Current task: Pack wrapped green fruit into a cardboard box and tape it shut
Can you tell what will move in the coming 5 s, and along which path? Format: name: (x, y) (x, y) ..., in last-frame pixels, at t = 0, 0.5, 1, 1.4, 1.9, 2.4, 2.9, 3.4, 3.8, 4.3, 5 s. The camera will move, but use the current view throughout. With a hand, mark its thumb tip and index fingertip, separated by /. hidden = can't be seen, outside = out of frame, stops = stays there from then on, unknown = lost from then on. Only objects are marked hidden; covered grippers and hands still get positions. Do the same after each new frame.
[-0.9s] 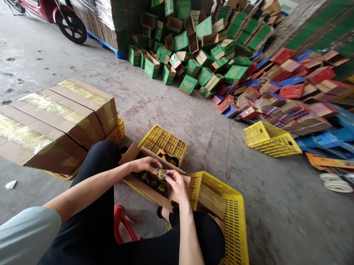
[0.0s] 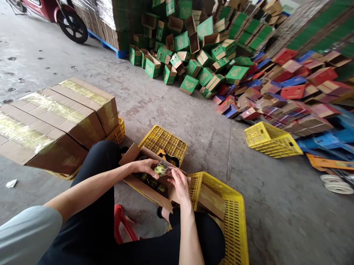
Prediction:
plastic-wrapped green fruit: (160, 170) (163, 170) (160, 172) (159, 172) (158, 172) (162, 174) (161, 174) (159, 174) (160, 175) (171, 175) (164, 178)
left hand: (159, 180)/(165, 171) (162, 167)/(166, 166) (161, 166)/(163, 162) (161, 170)/(162, 164) (162, 161)/(161, 167) (162, 166)/(161, 168) (161, 169)/(160, 169) (162, 162)/(158, 169) (162, 162)/(159, 168) (159, 167)/(159, 166) (153, 169)/(153, 169)
right hand: (172, 169)/(169, 167) (169, 173)/(170, 173) (171, 173)/(170, 172) (167, 172)/(166, 168) (163, 174)/(163, 169) (161, 177)/(163, 167) (164, 178)/(163, 167) (163, 177)/(164, 169) (163, 177)/(164, 171) (168, 177)/(168, 170) (165, 178)/(162, 172)

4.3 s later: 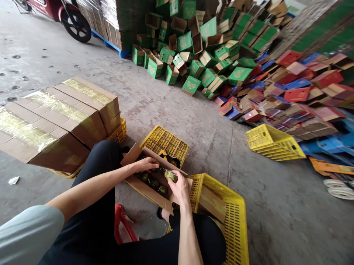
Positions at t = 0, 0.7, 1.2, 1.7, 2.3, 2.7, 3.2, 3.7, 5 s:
plastic-wrapped green fruit: (172, 177) (165, 179) hidden hidden hidden hidden hidden hidden hidden
left hand: (161, 168)/(160, 166) (154, 169)/(155, 169) (164, 165)/(163, 165) (162, 178)/(161, 174) (161, 173)/(164, 169) (160, 175)/(163, 171) (161, 168)/(160, 165) (159, 164)/(159, 160) (162, 166)/(160, 165)
right hand: (170, 178)/(170, 172) (166, 179)/(163, 173) (164, 175)/(163, 174) (170, 173)/(169, 169) (172, 171)/(171, 171) (172, 173)/(171, 171) (171, 169)/(169, 167) (168, 171)/(169, 169) (169, 175)/(169, 170)

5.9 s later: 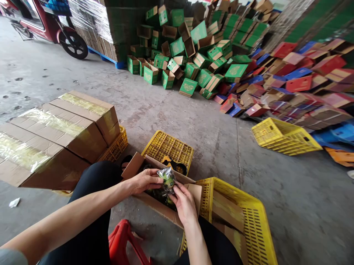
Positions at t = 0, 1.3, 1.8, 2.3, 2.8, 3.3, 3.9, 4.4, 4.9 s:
left hand: (164, 181)/(166, 174) (169, 190)/(173, 178) (167, 187)/(172, 178) (167, 181)/(169, 175) (168, 178)/(169, 173) (168, 176)/(171, 172) (171, 185)/(176, 174) (172, 188)/(177, 170) (171, 185)/(173, 175)
right hand: (174, 184)/(174, 179) (180, 180)/(181, 174) (183, 181)/(183, 179) (177, 183)/(179, 183) (174, 184)/(175, 179) (168, 187)/(168, 189) (177, 180)/(175, 178) (178, 181)/(176, 177) (183, 180)/(181, 178)

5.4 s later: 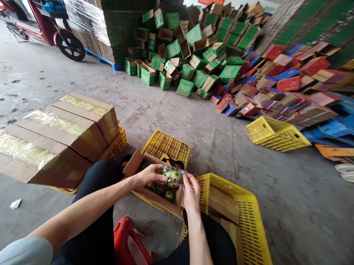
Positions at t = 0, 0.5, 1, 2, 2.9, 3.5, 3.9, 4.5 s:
left hand: (168, 179)/(172, 172) (167, 175)/(169, 169) (168, 178)/(169, 171) (167, 174)/(168, 172) (169, 176)/(173, 171) (168, 170)/(170, 173) (167, 177)/(168, 174) (150, 178)/(154, 178)
right hand: (184, 175)/(180, 174) (178, 175)/(181, 169) (172, 179)/(174, 170) (174, 177)/(172, 175) (177, 174)/(175, 172) (180, 174)/(178, 175) (181, 174)/(181, 170) (172, 178)/(171, 177)

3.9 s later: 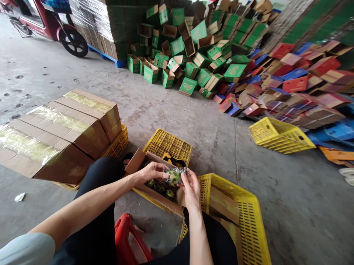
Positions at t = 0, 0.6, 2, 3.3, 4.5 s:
left hand: (170, 177)/(170, 173) (152, 177)/(156, 177) (164, 162)/(163, 165) (164, 157)/(168, 164) (165, 179)/(170, 167)
right hand: (183, 173)/(183, 170) (174, 178)/(173, 177) (169, 178)/(168, 172) (177, 174)/(175, 169) (175, 178)/(176, 172)

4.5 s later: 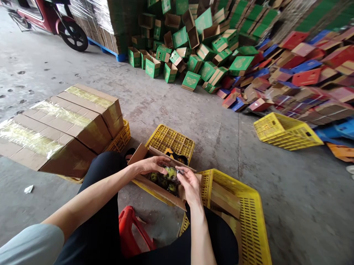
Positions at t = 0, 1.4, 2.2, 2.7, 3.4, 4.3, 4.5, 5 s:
left hand: (167, 173)/(172, 163) (168, 159)/(168, 159) (170, 159)/(166, 159) (167, 155)/(168, 162) (166, 163)/(167, 159) (170, 163)/(169, 165) (169, 165)/(168, 163) (168, 172)/(170, 163)
right hand: (178, 173)/(179, 168) (187, 168)/(182, 165) (188, 168)/(185, 165) (185, 170)/(182, 166) (183, 171)/(183, 169) (183, 172)/(183, 172) (187, 172)/(182, 173) (178, 171)/(177, 167)

